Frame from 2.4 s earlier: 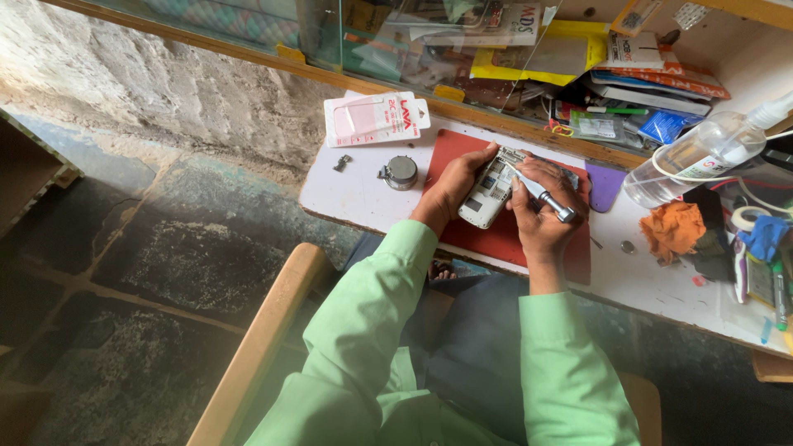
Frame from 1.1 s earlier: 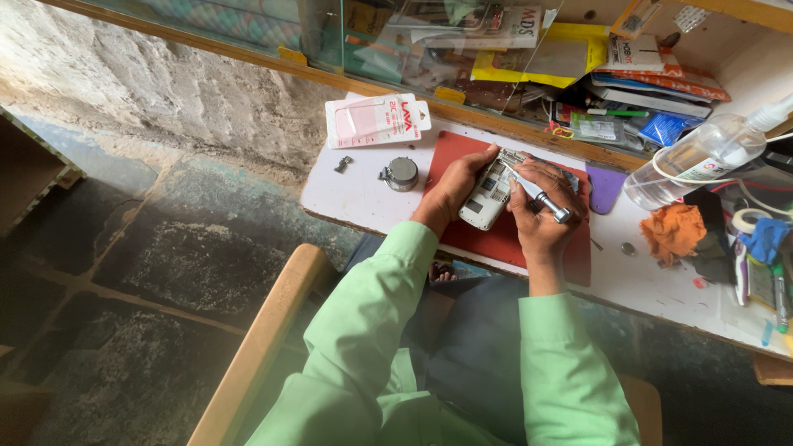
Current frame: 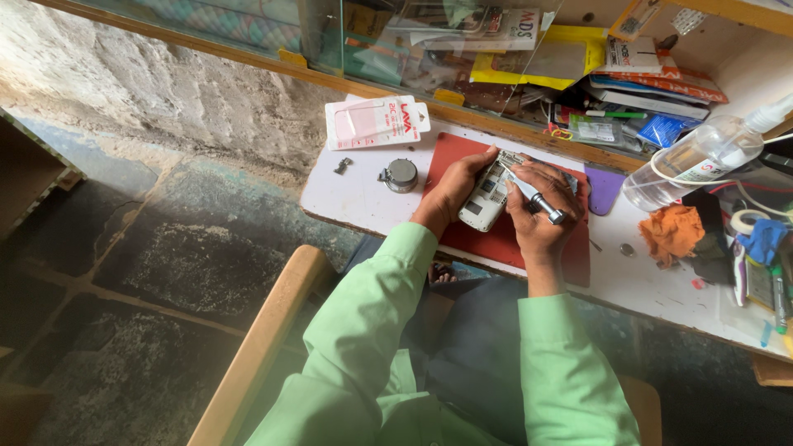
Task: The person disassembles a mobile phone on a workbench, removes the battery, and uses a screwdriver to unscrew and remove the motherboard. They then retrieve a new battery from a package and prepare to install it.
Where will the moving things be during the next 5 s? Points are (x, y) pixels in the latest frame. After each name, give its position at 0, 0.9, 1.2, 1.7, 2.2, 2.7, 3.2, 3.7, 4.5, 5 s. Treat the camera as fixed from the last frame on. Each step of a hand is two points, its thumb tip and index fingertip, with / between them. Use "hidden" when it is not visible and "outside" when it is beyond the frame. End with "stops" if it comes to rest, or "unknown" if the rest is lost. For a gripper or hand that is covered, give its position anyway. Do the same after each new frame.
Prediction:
silver screwdriver: (533, 195) (538, 196) (538, 196) (538, 195) (537, 196) (661, 196) (642, 244) (619, 226) stops
black and white phone battery: hidden hidden hidden hidden hidden (539, 216) (539, 216) (539, 216) (559, 224) (550, 220)
left hand: (492, 147)/(509, 164) (491, 147)/(510, 165) (492, 147)/(509, 165) (492, 147)/(510, 165) (493, 148)/(509, 165) (490, 143)/(524, 155) (489, 138)/(524, 147) (486, 136)/(521, 147) (487, 137)/(522, 154) (488, 138)/(523, 155)
right hand: (509, 181)/(520, 172) (514, 182)/(523, 174) (515, 182)/(524, 174) (517, 182)/(524, 175) (512, 182)/(522, 175) (619, 181)/(611, 192) (611, 244)/(637, 246) (588, 227)/(607, 225) (550, 225)/(568, 217) (543, 227)/(556, 220)

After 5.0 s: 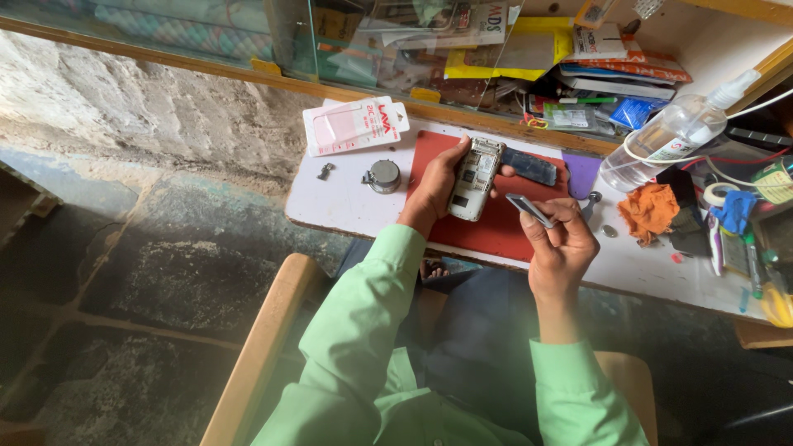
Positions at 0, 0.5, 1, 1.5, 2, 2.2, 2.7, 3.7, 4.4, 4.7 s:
black and white phone battery: (530, 211) (524, 214) (518, 207) (513, 202) (518, 202) (520, 202) (546, 212) (524, 203) (535, 203) (536, 185)
right hand: (525, 218)/(536, 210) (517, 217)/(528, 204) (505, 207)/(507, 194) (501, 204)/(503, 191) (504, 205)/(507, 192) (508, 205)/(510, 193) (556, 219)/(540, 193) (520, 211)/(551, 183) (542, 195)/(543, 182) (532, 191)/(548, 160)

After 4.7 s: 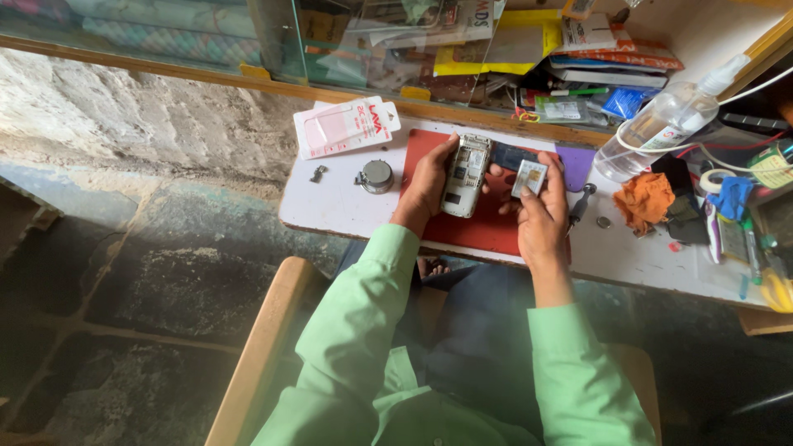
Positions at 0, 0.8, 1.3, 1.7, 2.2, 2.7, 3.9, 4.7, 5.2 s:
black and white phone battery: (529, 180) (508, 178) (511, 165) (506, 161) stops
left hand: (453, 134)/(485, 147) (494, 179)/(493, 154) (487, 161)/(481, 146) (480, 155)/(472, 138) stops
right hand: (526, 185)/(540, 154) (516, 168)/(525, 147) (525, 169)/(533, 156) (520, 174)/(530, 162) (515, 176)/(528, 164) (516, 176)/(527, 165) (516, 177)/(528, 166) (517, 176)/(529, 165) (517, 174)/(530, 159)

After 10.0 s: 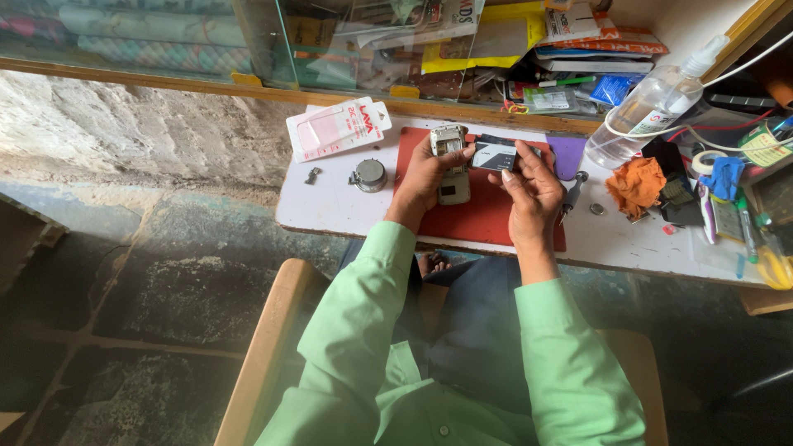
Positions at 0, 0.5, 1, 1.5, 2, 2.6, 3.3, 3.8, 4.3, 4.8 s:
white opened mobile phone: (450, 165) (451, 166) (453, 167) (451, 164) (452, 164) (454, 168) (451, 165) (449, 160) (481, 157) (513, 157)
black and white phone battery: (494, 156) (495, 158) (498, 164) (485, 168) (487, 164) (496, 173) (494, 171) (508, 183) (518, 192) (529, 202)
left hand: (469, 150)/(463, 135) (470, 150)/(463, 134) (472, 153)/(469, 138) (469, 153)/(466, 136) (467, 153)/(464, 134) (474, 160)/(472, 140) (446, 133)/(465, 137) (420, 124)/(459, 123) (440, 137)/(457, 121) (471, 158)/(480, 143)
right hand: (506, 172)/(516, 141) (505, 173)/(517, 143) (505, 171)/(523, 161) (495, 175)/(504, 170) (489, 180)/(506, 160) (496, 176)/(503, 168) (505, 173)/(513, 150) (520, 177)/(512, 158) (506, 170)/(507, 165) (554, 161)/(548, 144)

